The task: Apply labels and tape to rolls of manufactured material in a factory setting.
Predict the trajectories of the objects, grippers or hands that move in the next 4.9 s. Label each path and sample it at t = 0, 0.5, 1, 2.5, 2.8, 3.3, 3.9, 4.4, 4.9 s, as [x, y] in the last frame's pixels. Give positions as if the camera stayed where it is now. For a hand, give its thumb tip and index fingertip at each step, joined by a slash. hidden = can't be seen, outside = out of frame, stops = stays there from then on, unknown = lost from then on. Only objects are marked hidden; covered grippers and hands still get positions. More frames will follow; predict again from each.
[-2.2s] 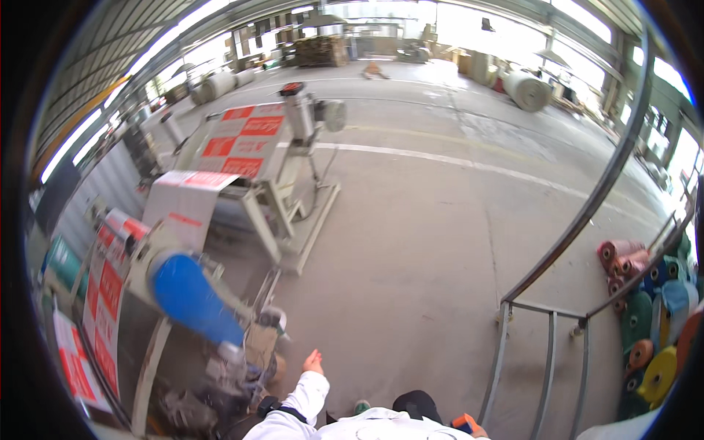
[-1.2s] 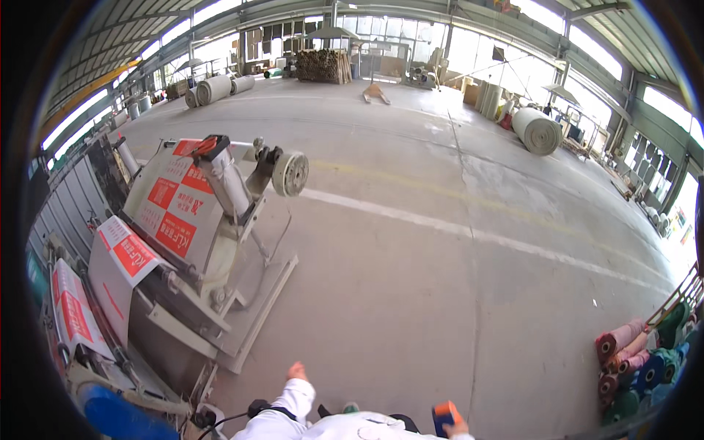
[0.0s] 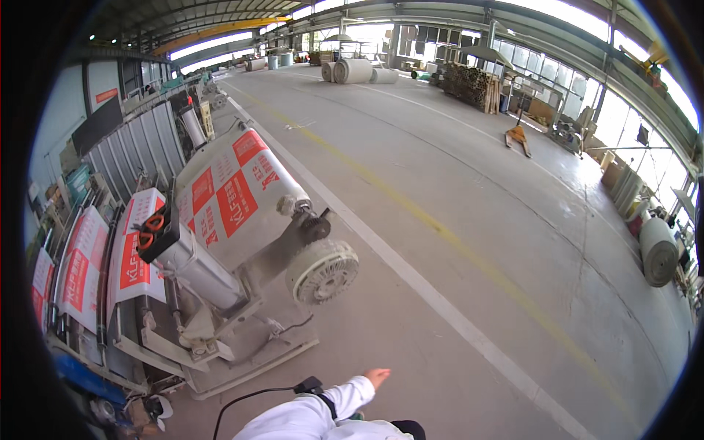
orange and blue tape dispenser: [465, 423] [486, 359] [479, 289] [465, 233] [438, 178] [428, 166] [433, 191] [428, 150] [427, 181]
left hand: [387, 374]/[389, 371] [375, 333]/[375, 331] [384, 272]/[384, 271] [363, 185]/[363, 188] [364, 174]/[362, 179] [376, 158]/[375, 160] [373, 159]/[371, 162] [392, 146]/[391, 149] [405, 128]/[404, 127]
right hand: outside [480, 364]/[486, 357] [477, 296]/[483, 298] [461, 230]/[468, 235] [436, 179]/[440, 182] [426, 168]/[431, 170] [430, 189]/[434, 195] [426, 151]/[431, 153] [423, 178]/[425, 185]

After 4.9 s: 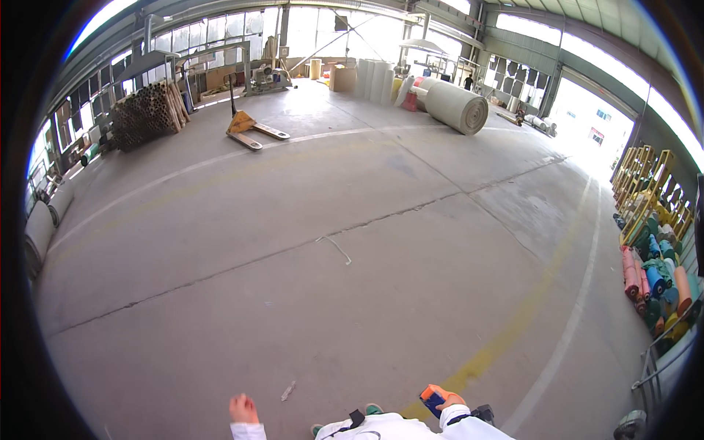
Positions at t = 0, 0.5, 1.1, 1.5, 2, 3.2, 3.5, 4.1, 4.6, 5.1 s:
orange and blue tape dispenser: [433, 398] [412, 374] [430, 398] [419, 393] [413, 392] [411, 389] [412, 390] [417, 392] [414, 394] [406, 395]
left hand: [241, 394]/[239, 398] outside outside outside outside outside outside outside outside [294, 389]/[293, 392]
right hand: [433, 407]/[444, 403] [414, 384]/[423, 378] [427, 408]/[436, 401] [419, 402]/[427, 394] [416, 401]/[424, 392] [413, 398]/[421, 390] [413, 398]/[421, 390] [417, 402]/[425, 394] [413, 403]/[421, 394] [407, 403]/[415, 394]

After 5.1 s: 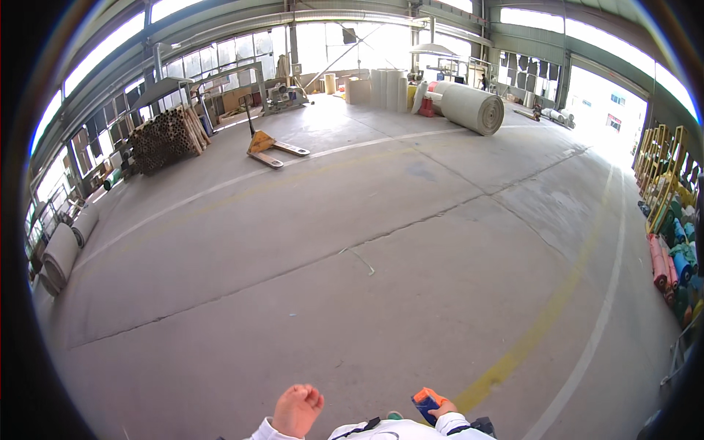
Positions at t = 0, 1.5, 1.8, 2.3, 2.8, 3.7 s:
left hand: [305, 391]/[303, 394] [348, 425]/[348, 421] [335, 413]/[336, 416] [334, 419]/[329, 421] [327, 423]/[328, 424] [332, 413]/[329, 429]

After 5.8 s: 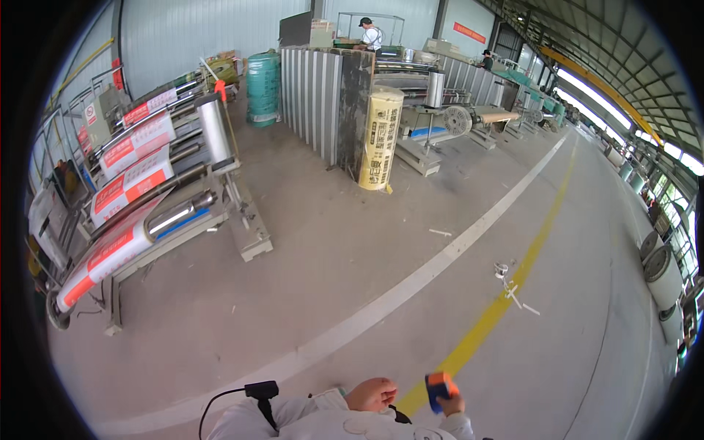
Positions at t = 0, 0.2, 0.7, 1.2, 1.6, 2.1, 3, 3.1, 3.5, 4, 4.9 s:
orange and blue tape dispenser: [441, 389] [444, 407] [442, 268] [449, 261] [431, 203] [382, 88] hidden hidden hidden hidden hidden
left hand: [393, 386]/[391, 387] [391, 361]/[391, 360] [414, 251]/[415, 253] [402, 177]/[403, 179] [378, 157]/[379, 156] [370, 139]/[369, 141] [326, 188]/[326, 187] [321, 197]/[322, 197] [301, 320]/[309, 323] [359, 355]/[362, 356] outside
right hand: [437, 400]/[448, 391] [437, 411]/[446, 404] [442, 275]/[446, 268] [443, 265]/[449, 267] [425, 204]/[430, 207] [388, 94]/[388, 87] [317, 214]/[311, 219] [319, 222]/[316, 224] [279, 266]/[277, 267] [219, 307]/[218, 308] [138, 397]/[140, 399]

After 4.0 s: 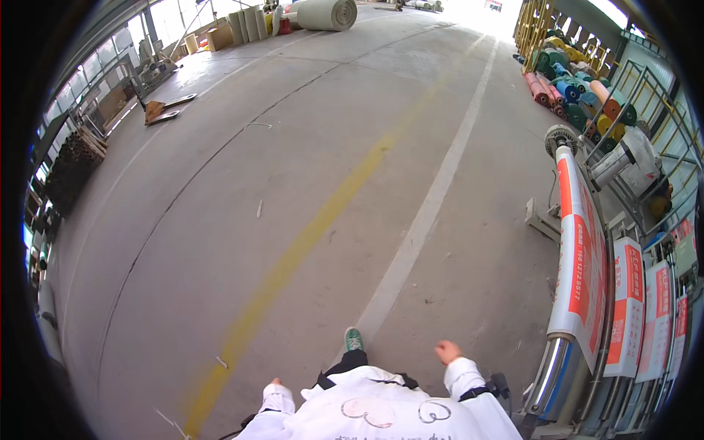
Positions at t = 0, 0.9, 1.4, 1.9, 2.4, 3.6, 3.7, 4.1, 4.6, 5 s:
left hand: [279, 376]/[278, 375] [286, 265]/[288, 271] [359, 137]/[358, 140] [323, 153]/[322, 156] [349, 110]/[347, 112] [350, 62]/[350, 62] [362, 49]/[361, 49] [361, 54]/[361, 55] [379, 53]/[378, 54] [424, 37]/[424, 38]
right hand: [435, 349]/[437, 346] [440, 187]/[440, 187] [468, 214]/[469, 219] [433, 134]/[434, 137] [426, 111]/[427, 115] [407, 81]/[408, 84] [410, 87]/[411, 91] [406, 68]/[407, 72] [414, 92]/[416, 93] [421, 70]/[421, 74]

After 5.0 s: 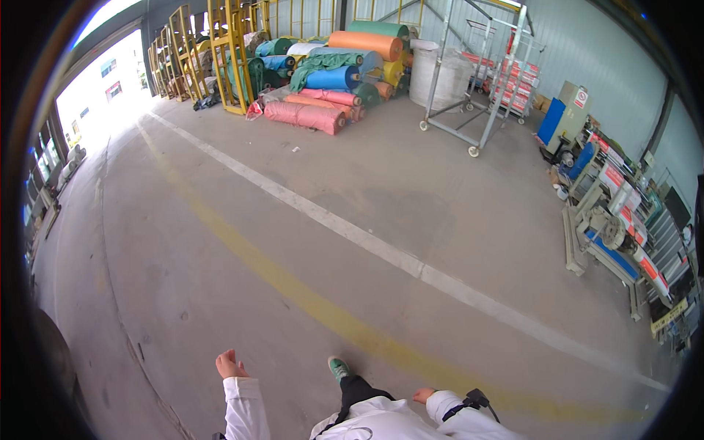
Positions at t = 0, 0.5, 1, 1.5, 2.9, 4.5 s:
left hand: [225, 354]/[225, 351] [206, 407]/[206, 408] [176, 271]/[174, 273] [168, 319]/[168, 321] [123, 243]/[123, 245] [118, 220]/[118, 220]
right hand: [413, 399]/[413, 397] [261, 292]/[262, 289] [324, 307]/[329, 309] [246, 232]/[251, 233] [149, 184]/[150, 185] [157, 172]/[160, 173]

